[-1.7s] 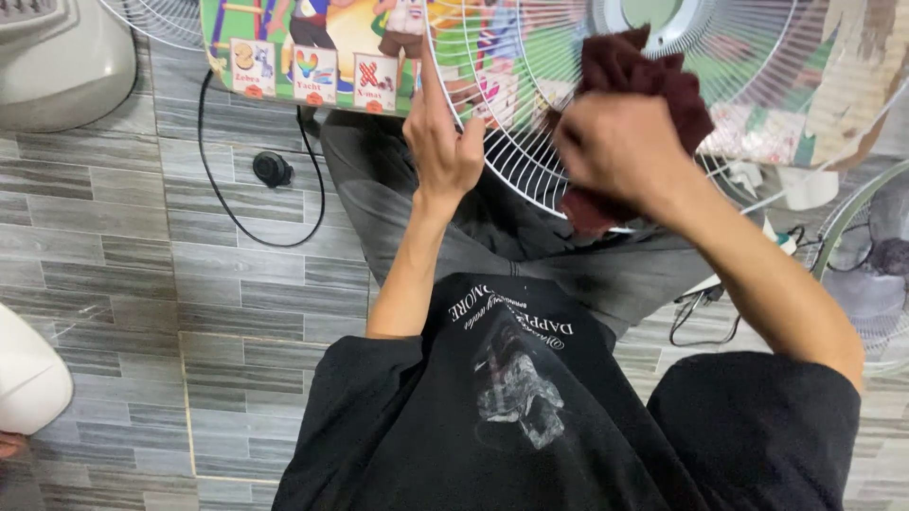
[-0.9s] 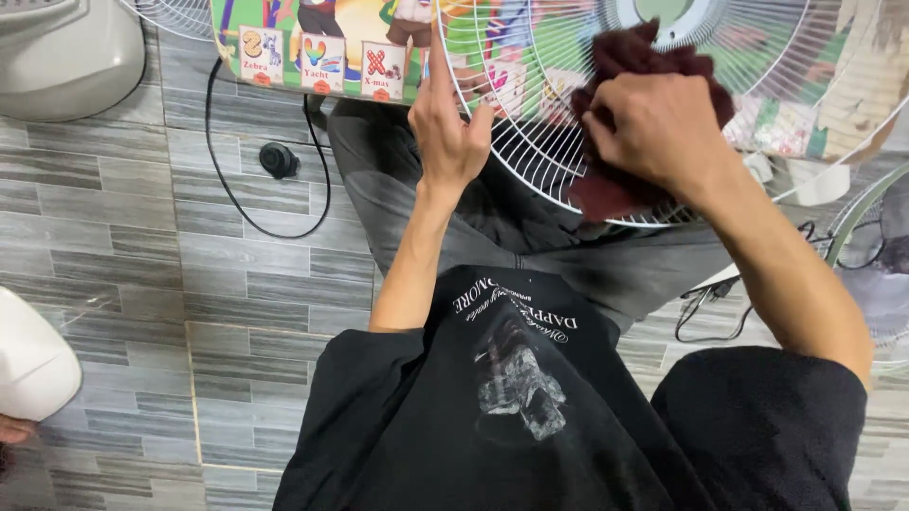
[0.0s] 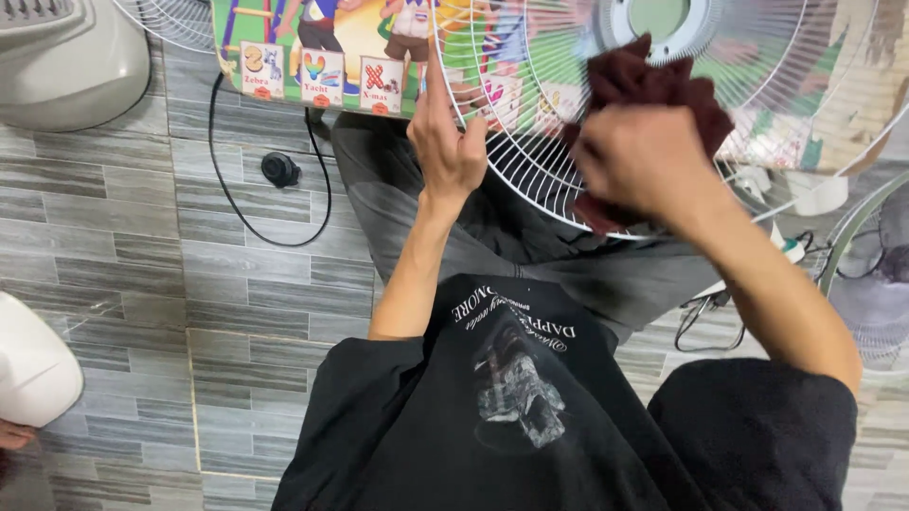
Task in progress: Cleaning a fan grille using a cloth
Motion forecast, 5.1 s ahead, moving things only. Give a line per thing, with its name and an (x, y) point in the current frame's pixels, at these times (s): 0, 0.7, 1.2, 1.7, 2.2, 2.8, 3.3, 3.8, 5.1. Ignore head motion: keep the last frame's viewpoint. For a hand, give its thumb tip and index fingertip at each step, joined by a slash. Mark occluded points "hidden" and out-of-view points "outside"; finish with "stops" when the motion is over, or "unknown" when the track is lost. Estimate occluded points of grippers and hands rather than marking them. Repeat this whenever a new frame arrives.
left hand: (477, 125)/(438, 40) (474, 119)/(439, 37) (468, 115)/(436, 33) (466, 114)/(440, 38) (472, 108)/(443, 42) (472, 111)/(440, 41) (473, 112)/(443, 44) (467, 108)/(438, 40) (505, 128)/(463, 40)
right hand: (583, 145)/(602, 145) (573, 163)/(585, 163) (580, 152)/(594, 157) (589, 130)/(600, 127) (591, 151)/(595, 149) (603, 135)/(614, 132) (579, 173)/(584, 172) (598, 147)/(610, 152) (615, 101)/(622, 86)

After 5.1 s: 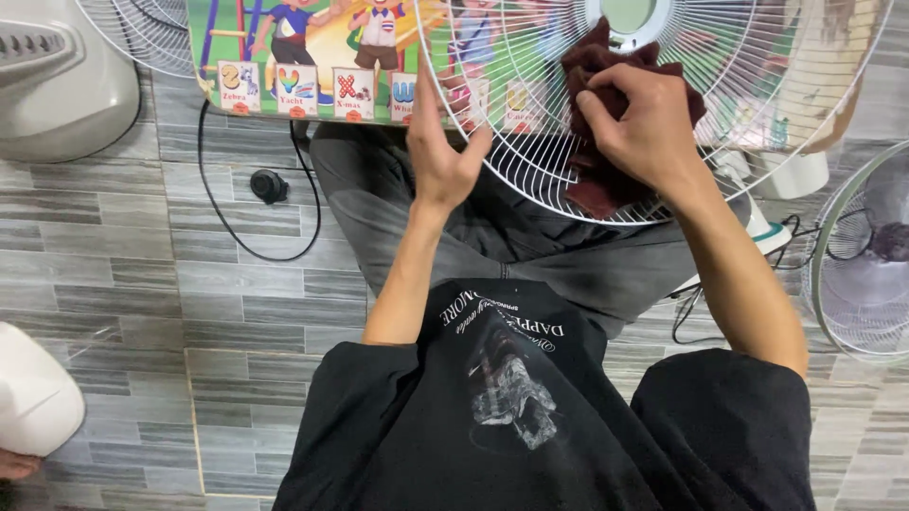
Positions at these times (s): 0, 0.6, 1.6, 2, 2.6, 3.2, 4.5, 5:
white wire fan grille: (633, 26) (640, 30) (641, 43) stops
dark maroon cloth: (625, 102) (647, 98) (637, 112) (634, 121) (641, 127) (645, 119) (657, 109) (788, 129)
right hand: (585, 96)/(592, 82) (607, 113)/(611, 116) (577, 133)/(586, 134) (570, 163)/(570, 165) (572, 174)/(572, 166) (581, 147)/(588, 127) (601, 134)/(615, 128) (811, 76)/(801, 55)

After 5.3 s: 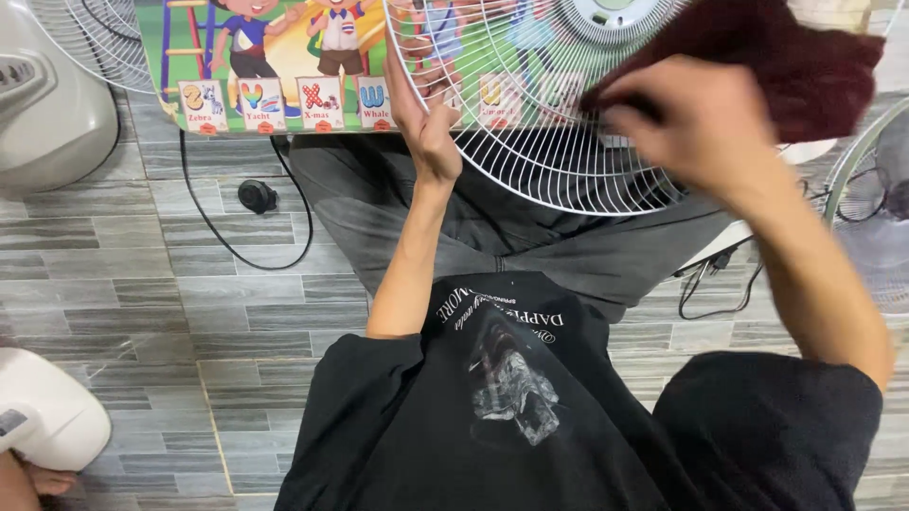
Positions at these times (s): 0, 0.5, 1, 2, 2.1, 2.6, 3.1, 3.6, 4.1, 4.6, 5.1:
dark maroon cloth: (753, 65) (697, 94) (694, 84) (659, 91) (668, 77) (654, 90) (663, 78) (658, 83) (656, 87) (663, 74) (632, 91)
left hand: (450, 116)/(401, 29) (445, 117)/(398, 32) (468, 105)/(414, 38) (462, 130)/(405, 33) (461, 129)/(407, 36) (465, 128)/(410, 34) (464, 126)/(406, 31) (463, 126)/(410, 29) (463, 123)/(408, 29) (464, 123)/(407, 28) (477, 125)/(416, 32)
right hand: (620, 116)/(612, 88) (568, 145)/(560, 136) (574, 114)/(575, 102) (531, 142)/(530, 132) (569, 92)/(572, 84) (571, 156)/(567, 144) (578, 114)/(585, 108) (559, 125)/(563, 122) (546, 152)/(544, 138) (586, 112)/(586, 104) (544, 151)/(546, 136)

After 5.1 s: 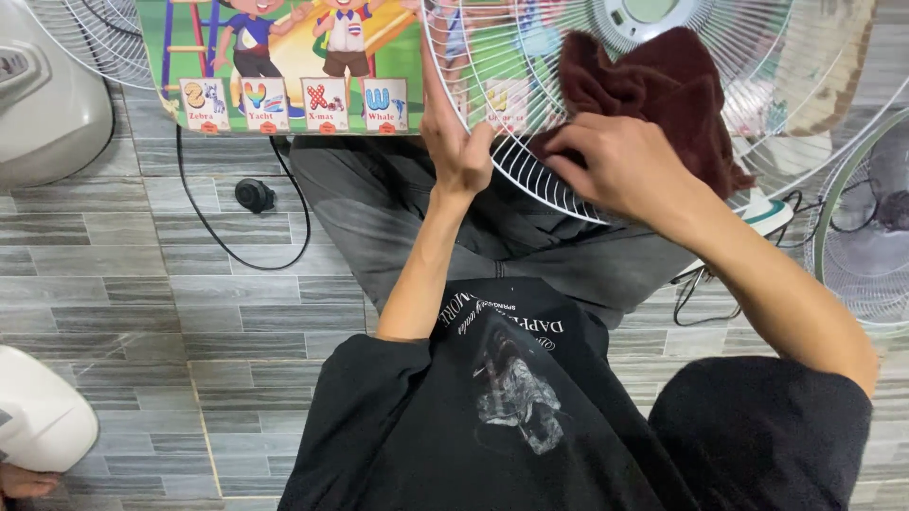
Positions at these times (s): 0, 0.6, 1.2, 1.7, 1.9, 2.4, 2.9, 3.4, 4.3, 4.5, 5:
dark maroon cloth: (648, 105) (661, 97) (662, 95) (658, 107) (658, 106) (662, 92) (658, 97) (660, 104) (664, 93) (659, 99) (671, 81)
right hand: (557, 160)/(559, 146) (577, 149)/(579, 138) (582, 128)/(586, 122) (571, 166)/(568, 158) (571, 173)/(571, 161) (581, 126)/(588, 120) (574, 128)/(578, 126) (566, 165)/(565, 155) (587, 137)/(592, 127) (576, 166)/(575, 154) (601, 116)/(608, 109)

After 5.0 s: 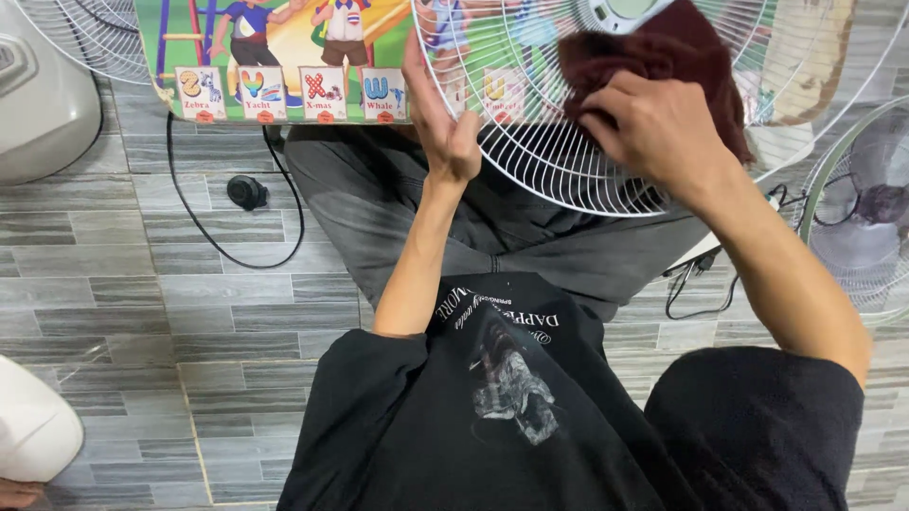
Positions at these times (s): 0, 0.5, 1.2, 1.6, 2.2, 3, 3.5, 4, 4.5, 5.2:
white wire fan grille: (628, 14) (649, 12) (644, 19) (639, 17) (637, 22) (639, 23) (637, 24) (639, 22) (651, 24) (648, 25)
dark maroon cloth: (656, 77) (643, 88) (631, 84) (633, 80) (622, 105) (651, 80) (628, 103) (630, 101) (631, 92) (624, 85)
left hand: (473, 119)/(423, 30) (493, 118)/(432, 23) (482, 127)/(425, 26) (477, 127)/(422, 26) (480, 128)/(421, 28) (482, 124)/(423, 29) (486, 131)/(429, 29) (480, 129)/(430, 28) (509, 123)/(445, 35) (487, 130)/(444, 34)
right hand: (589, 111)/(596, 105) (547, 106)/(552, 91) (560, 117)/(566, 115) (565, 109)/(570, 102) (544, 157)/(545, 149) (593, 112)/(600, 105) (566, 139)/(575, 147) (555, 162)/(553, 156) (561, 113)/(566, 103) (560, 117)/(564, 109)

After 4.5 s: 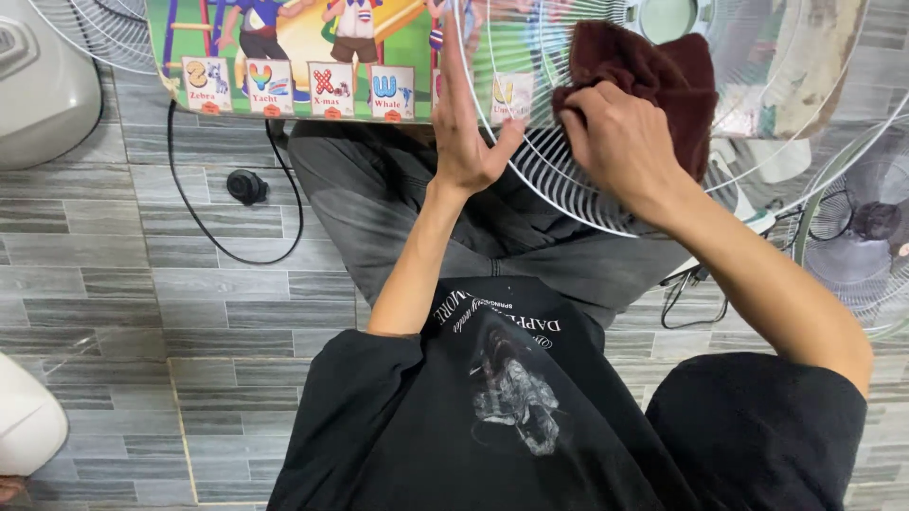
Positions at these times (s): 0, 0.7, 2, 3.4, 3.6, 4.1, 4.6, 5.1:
dark maroon cloth: (642, 94) (636, 87) (633, 88) (633, 102) (636, 92) (640, 93) (640, 98) (627, 120)
left hand: (517, 121)/(457, 28) (495, 127)/(456, 27) (487, 125)/(454, 29) (498, 120)/(464, 25) (496, 116)/(466, 30) (495, 118)/(467, 26) (490, 116)/(473, 35) (487, 119)/(468, 36)
right hand: (570, 113)/(576, 103) (570, 117)/(574, 108) (576, 124)/(578, 120) (545, 133)/(549, 123) (575, 116)/(584, 108) (573, 122)/(571, 121) (578, 137)/(578, 127) (549, 175)/(548, 161)

